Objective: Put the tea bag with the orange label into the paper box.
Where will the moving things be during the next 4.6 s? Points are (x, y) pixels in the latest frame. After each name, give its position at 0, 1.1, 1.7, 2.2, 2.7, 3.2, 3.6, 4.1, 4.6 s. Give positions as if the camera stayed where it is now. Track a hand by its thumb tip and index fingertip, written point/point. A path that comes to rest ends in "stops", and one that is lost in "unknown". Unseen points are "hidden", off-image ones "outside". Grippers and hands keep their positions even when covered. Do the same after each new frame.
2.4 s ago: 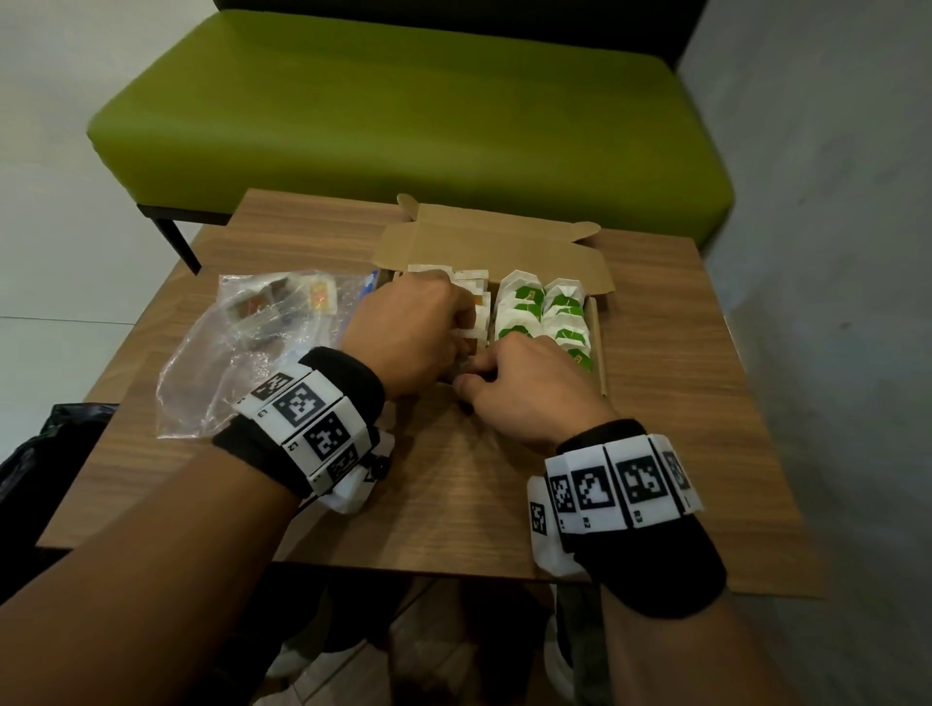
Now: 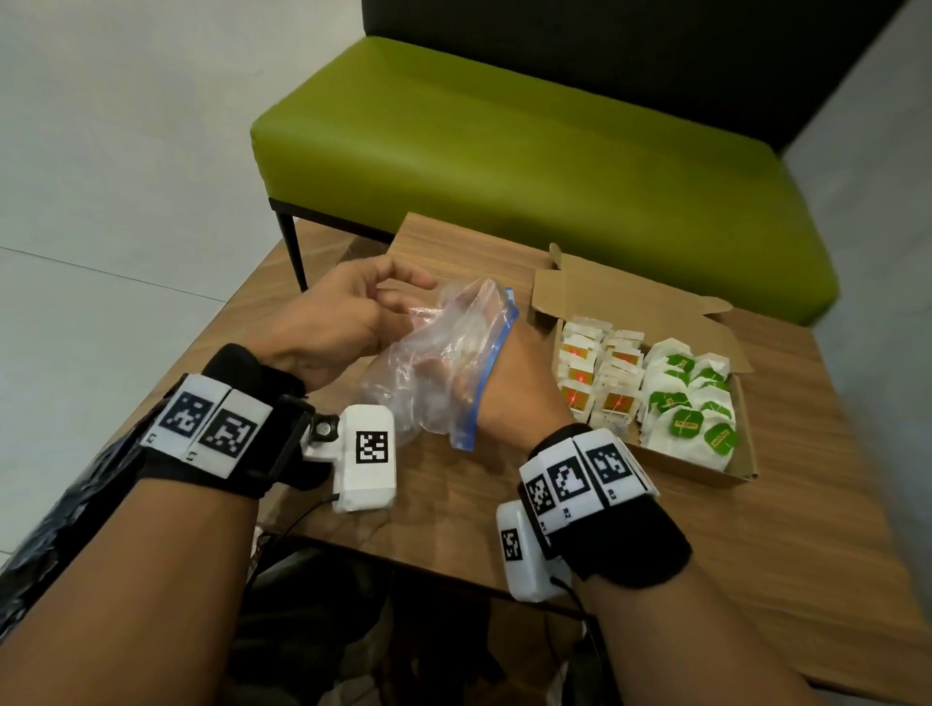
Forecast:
clear plastic zip bag: (440, 364) (453, 369) (439, 351) (507, 354) stops
bunch of white tea bags: hidden (495, 355) (582, 331) (651, 368) (725, 392) (735, 387) (711, 404) (717, 381) (698, 407)
tea bag with orange label: hidden hidden hidden hidden (678, 361) (670, 342) (693, 330) (691, 361) (677, 363)
left hand: (404, 338)/(431, 297) (444, 353)/(437, 333) (433, 331)/(399, 284) (564, 259)/(525, 233) (659, 344)/(653, 340) (654, 333)/(672, 307) (665, 317)/(677, 315) (689, 335)/(690, 313) (671, 353)/(663, 355)
right hand: (434, 358)/(442, 336) (493, 349)/(485, 348) (559, 308)/(574, 311) (638, 318)/(652, 334) (738, 324)/(712, 341) (731, 340)/(735, 350) (714, 335)/(689, 345) (676, 350)/(671, 371) (654, 383)/(654, 381)

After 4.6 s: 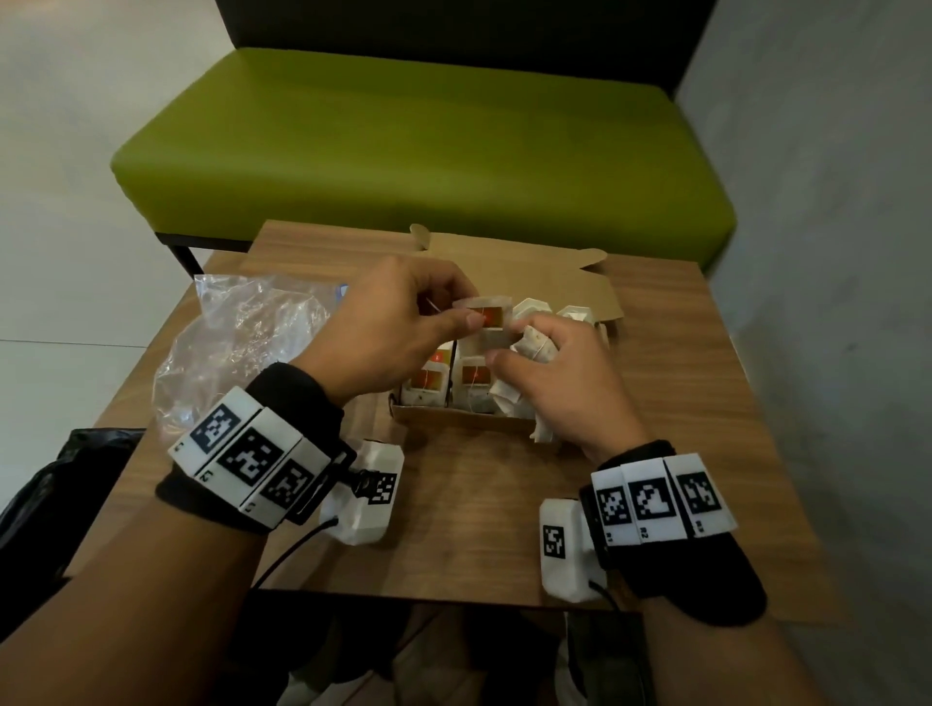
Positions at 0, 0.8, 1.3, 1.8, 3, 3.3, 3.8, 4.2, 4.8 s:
bunch of white tea bags: (529, 364) (522, 407) (552, 360) (555, 362) (572, 353) (562, 354) (527, 383) (558, 357) (488, 384)
tea bag with orange label: (484, 323) (475, 389) stops
tea bag with orange label: hidden hidden (517, 338) (486, 314) (487, 314) (461, 293) (453, 252) (461, 297) (441, 257)
left hand: (485, 314)/(479, 317) (466, 371)/(467, 362) (539, 342)/(518, 324) (484, 298)/(487, 304) (481, 297)/(484, 300) (451, 279)/(455, 300) (445, 235)/(464, 245) (474, 262)/(479, 302) (452, 215)/(459, 256)
right hand: (486, 348)/(486, 346) (494, 414)/(487, 408) (532, 288)/(512, 314) (505, 331)/(510, 338) (522, 319)/(532, 331) (509, 314)/(506, 330) (477, 334)/(476, 370) (510, 313)/(506, 316) (437, 374)/(440, 366)

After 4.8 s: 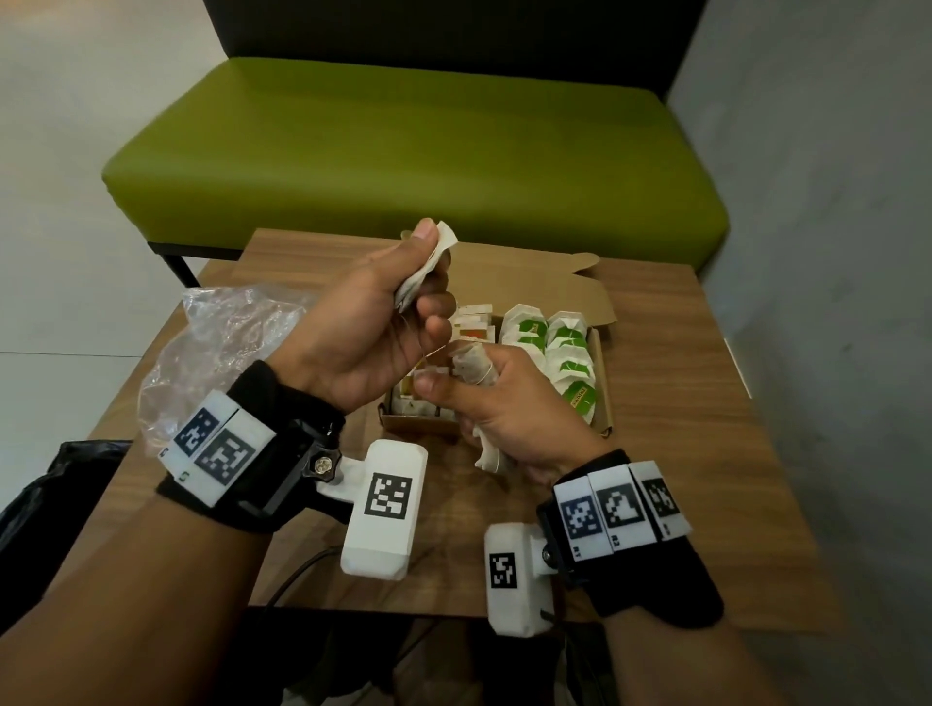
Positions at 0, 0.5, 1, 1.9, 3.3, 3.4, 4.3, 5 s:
bunch of white tea bags: (478, 393) (538, 350) (548, 351) (474, 386) (463, 391) (458, 395) (545, 337) (529, 342)
tea bag with orange label: (427, 265) (465, 309) (485, 319) (398, 354) (409, 385) (407, 390) hidden (416, 400)
tea bag with orange label: hidden hidden hidden hidden hidden hidden (509, 359) (472, 331)
left hand: (437, 222)/(445, 264) (479, 284)/(493, 311) (486, 270)/(500, 314) (397, 349)/(400, 339) (420, 372)/(424, 370) (412, 385)/(422, 373) (506, 369)/(494, 349) (470, 308)/(470, 304)
right hand: (426, 383)/(428, 375) (483, 306)/(481, 305) (503, 288)/(520, 305) (433, 384)/(439, 402) (425, 401)/(423, 408) (423, 411)/(421, 415) (559, 299)/(537, 311) (472, 332)/(465, 327)

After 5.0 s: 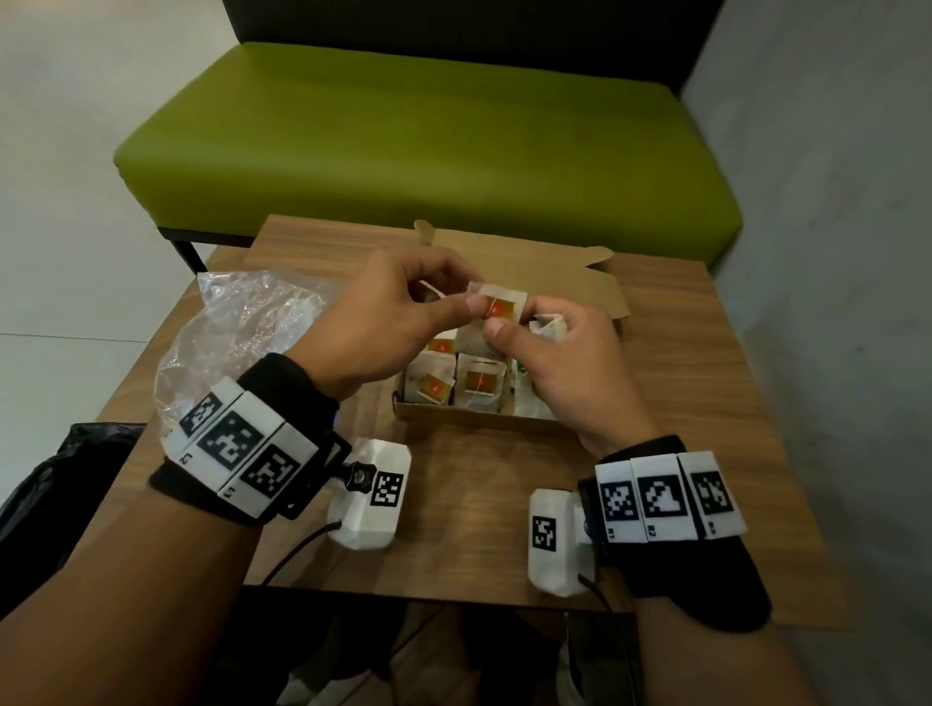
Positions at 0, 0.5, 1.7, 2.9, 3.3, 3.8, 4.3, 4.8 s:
bunch of white tea bags: (546, 332) (550, 359) (559, 374) hidden (489, 365) (495, 362) (502, 360) (508, 357)
tea bag with orange label: (492, 319) (481, 352) (470, 389) stops
tea bag with orange label: hidden hidden (513, 315) (481, 330) (424, 368) (417, 382) (415, 378) (418, 390)
left hand: (490, 296)/(489, 292) (479, 344)/(475, 344) (512, 329)/(503, 313) (487, 298)/(488, 264) (430, 365)/(429, 357) (416, 387)/(421, 378) (418, 376)/(410, 367) (422, 391)/(425, 355)
right hand: (490, 320)/(483, 316) (491, 369)/(503, 365) (582, 275)/(505, 307) (489, 311)/(485, 328) (434, 369)/(444, 372) (420, 409)/(424, 403) (413, 404)/(410, 408) (460, 346)/(462, 363)

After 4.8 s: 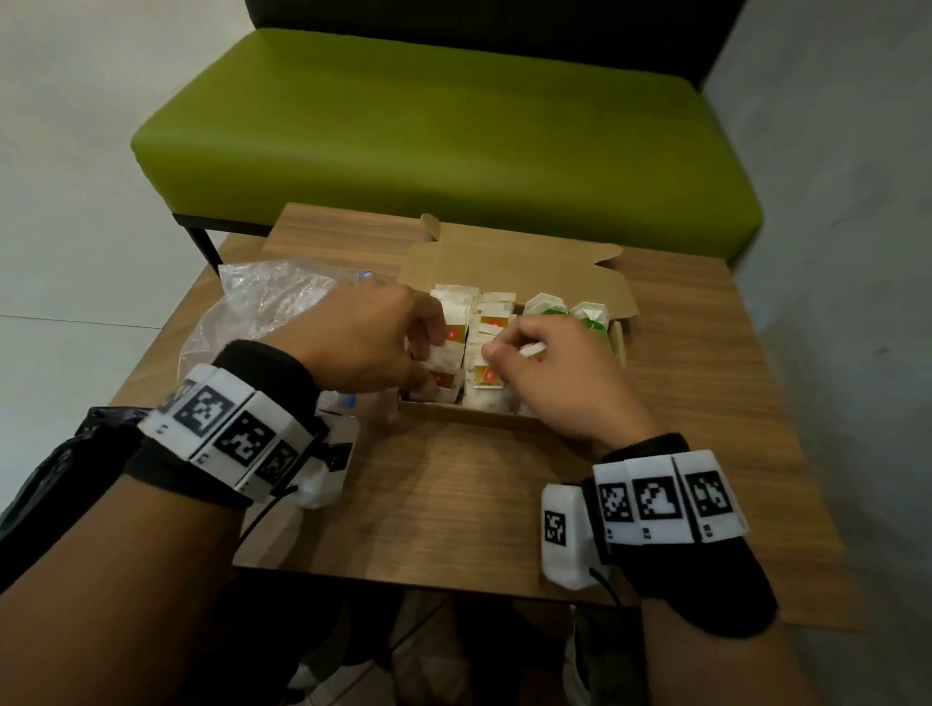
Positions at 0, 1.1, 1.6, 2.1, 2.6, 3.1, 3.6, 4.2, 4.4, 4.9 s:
tea bag with orange label: hidden (562, 337) (540, 320) (508, 287) (536, 311) (517, 286) (521, 281) (520, 286) (517, 284) (510, 285)
left hand: (442, 383)/(445, 347) (551, 301)/(531, 320) (525, 318)/(521, 320) (503, 300)/(510, 283) (517, 312)/(534, 317) (510, 284)/(492, 281) (507, 246)/(532, 275) (501, 259)/(502, 263) (508, 265)/(511, 249) (504, 261)/(508, 258)
right hand: (482, 339)/(483, 355) (559, 289)/(567, 250) (561, 272)/(588, 232) (562, 265)/(583, 231) (563, 270)/(569, 249) (537, 278)/(535, 275) (528, 277)/(540, 279) (512, 299)/(521, 272) (498, 304)/(513, 272) (492, 304)/(508, 264)

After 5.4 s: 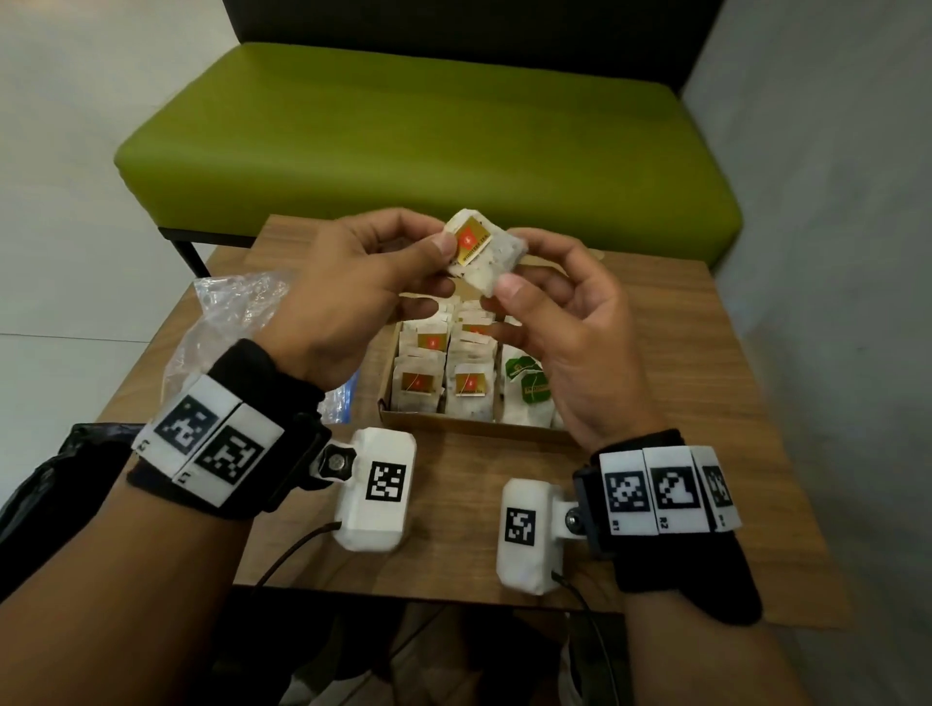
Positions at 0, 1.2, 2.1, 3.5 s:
tea bag with orange label: (482, 252) (451, 337) (445, 347) (429, 385)
left hand: (453, 242)/(457, 246) (444, 322)/(440, 318) (436, 331)/(433, 328) (429, 394)/(411, 383)
right hand: (496, 284)/(508, 240) (456, 414)/(475, 423) (477, 388)/(481, 386) (473, 392)/(476, 358)

